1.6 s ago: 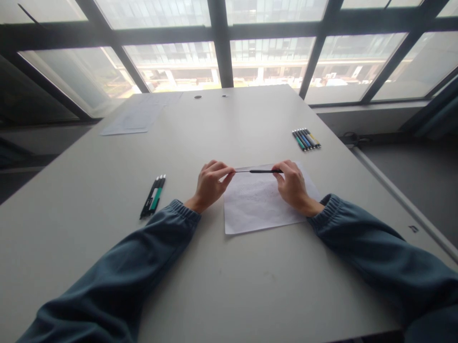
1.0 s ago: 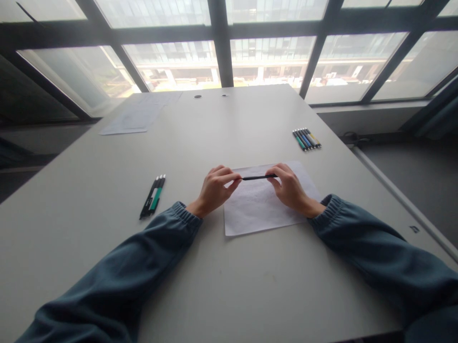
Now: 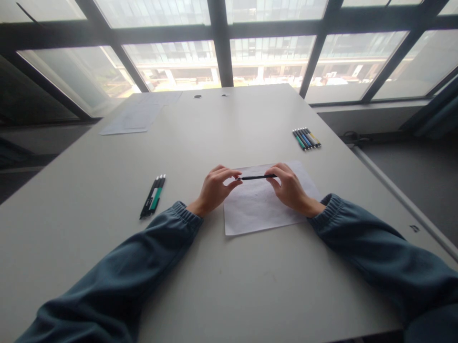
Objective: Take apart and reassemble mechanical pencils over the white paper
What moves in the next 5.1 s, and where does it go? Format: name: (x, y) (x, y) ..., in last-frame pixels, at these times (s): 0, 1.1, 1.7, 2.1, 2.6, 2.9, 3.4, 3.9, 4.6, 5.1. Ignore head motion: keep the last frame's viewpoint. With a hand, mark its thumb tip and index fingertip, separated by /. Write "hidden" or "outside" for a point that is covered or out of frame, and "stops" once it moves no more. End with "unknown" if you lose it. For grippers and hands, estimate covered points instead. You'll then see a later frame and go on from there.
left hand: (243, 181)/(242, 175) (243, 181)/(242, 177) (245, 184)/(244, 172) (233, 171)/(232, 184) (239, 175)/(233, 190) (242, 178)/(238, 182) (246, 185)/(241, 174) (240, 175)/(235, 190) (244, 180)/(241, 179) (242, 178)/(242, 177)

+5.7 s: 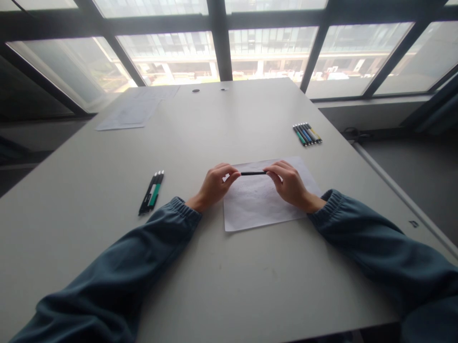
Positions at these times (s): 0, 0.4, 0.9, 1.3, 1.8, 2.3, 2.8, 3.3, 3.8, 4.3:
black mechanical pencil with silver tip: (258, 173) (258, 173) (259, 174) (258, 175) (275, 167) (283, 176) (280, 165) (285, 162) (283, 175) (290, 168)
left hand: (242, 174)/(238, 177) (242, 175)/(240, 173) (242, 175)/(238, 182) (242, 177)/(241, 178) (236, 175)/(245, 180) (237, 171)/(240, 172) (241, 181)/(246, 172) (243, 186)/(246, 174) stops
right hand: (268, 172)/(262, 174) (268, 172)/(262, 174) (268, 173)/(262, 174) (269, 171)/(264, 169) (287, 151)/(282, 157) (293, 148)/(294, 163) (294, 148)/(278, 155) (284, 153)/(275, 157) (263, 174)/(263, 178) (266, 167)/(272, 174)

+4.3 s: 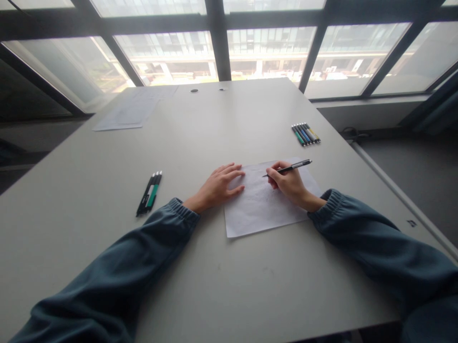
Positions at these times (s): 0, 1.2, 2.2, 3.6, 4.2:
black mechanical pencil with silver tip: (288, 169) (294, 164) (285, 169) (257, 174) (256, 169)
right hand: (265, 167)/(271, 174) (271, 163)/(278, 169) (267, 173)/(273, 176) (275, 163)/(260, 169) (278, 158)/(266, 164)

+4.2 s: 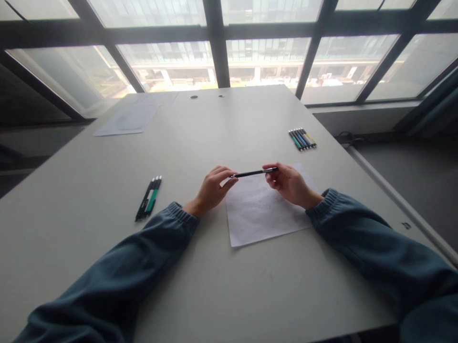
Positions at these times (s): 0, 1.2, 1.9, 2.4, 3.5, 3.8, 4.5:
black mechanical pencil with silver tip: (255, 172) (246, 173) (247, 172) (290, 139) stops
left hand: (238, 179)/(239, 178) (226, 167)/(227, 165) (228, 168)/(230, 164) (223, 166)/(227, 163) (229, 171)/(233, 174) stops
right hand: (276, 162)/(264, 168) (262, 179)/(259, 178) (266, 179)/(264, 183) (299, 150)/(298, 154) stops

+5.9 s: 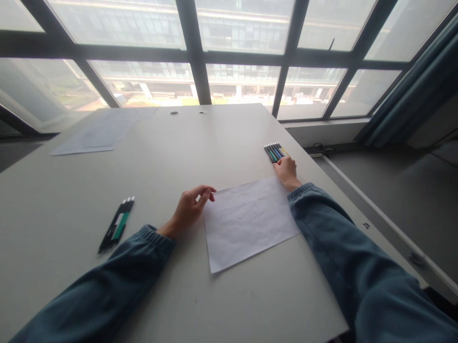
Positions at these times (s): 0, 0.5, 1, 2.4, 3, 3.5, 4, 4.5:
black mechanical pencil with clip: (111, 226) (111, 226) (111, 226) (107, 219) (230, 192) (238, 192) stops
left hand: (211, 190)/(215, 194) (211, 191)/(215, 195) (186, 203)/(191, 199) (115, 200)/(116, 196) (215, 192)/(211, 188) (217, 197)/(222, 201) (218, 198)/(222, 204) (218, 199)/(217, 193)
right hand: (275, 164)/(276, 166) (274, 165)/(275, 168) (254, 167)/(257, 170) (229, 199)/(236, 207) (250, 190)/(251, 194) (257, 189)/(256, 187) (259, 189)/(260, 188) (259, 189)/(260, 189)

